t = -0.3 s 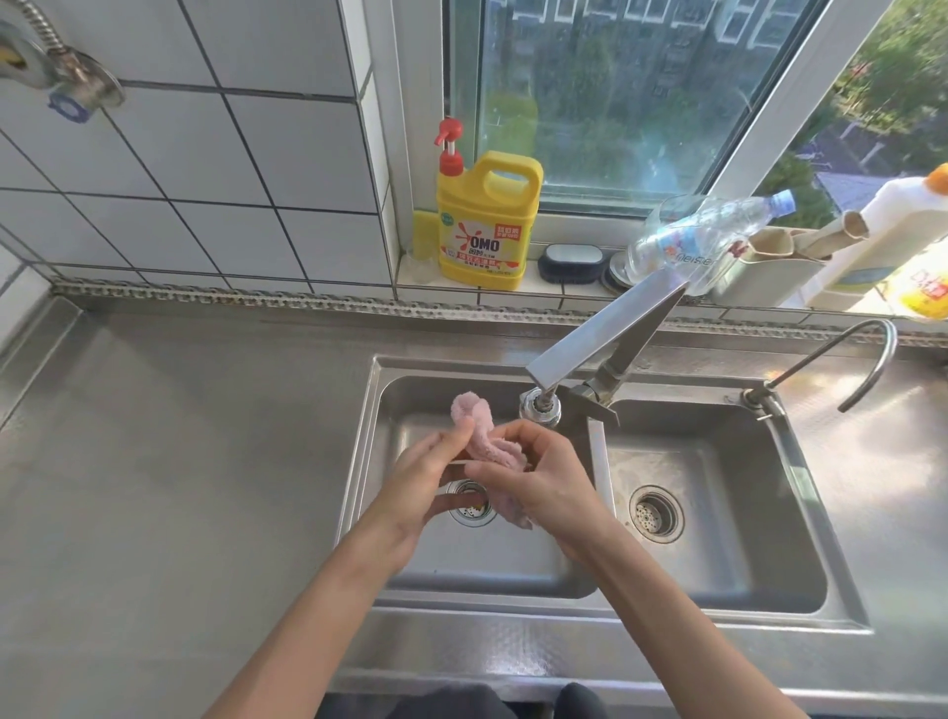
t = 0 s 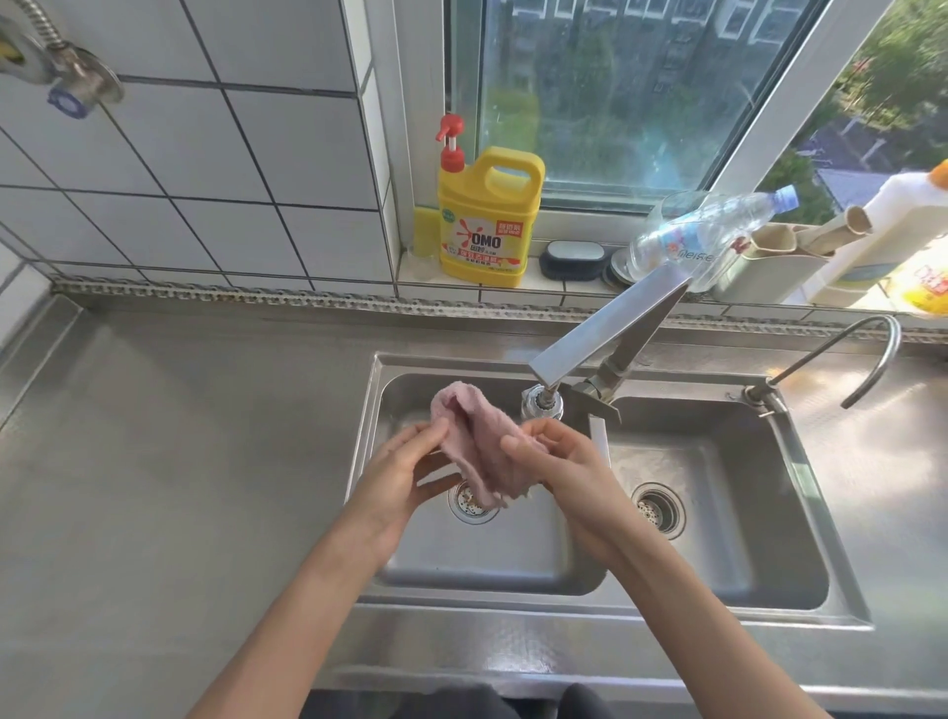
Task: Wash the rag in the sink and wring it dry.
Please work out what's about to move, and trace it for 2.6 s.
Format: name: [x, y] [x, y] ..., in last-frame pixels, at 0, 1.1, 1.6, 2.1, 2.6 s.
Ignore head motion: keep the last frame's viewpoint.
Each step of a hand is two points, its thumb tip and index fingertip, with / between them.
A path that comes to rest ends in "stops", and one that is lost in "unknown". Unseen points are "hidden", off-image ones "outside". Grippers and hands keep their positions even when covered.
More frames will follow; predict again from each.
pink rag: [481, 440] [558, 365] [613, 339] [622, 337] [625, 333]
left hand: [450, 421]/[453, 438] [465, 318]/[469, 284] [572, 288]/[561, 256] [613, 343]/[590, 331] [603, 331]/[590, 328]
right hand: [501, 444]/[513, 450] [687, 352]/[667, 345] [688, 358]/[675, 377] [641, 279]/[657, 290] [665, 273]/[675, 287]

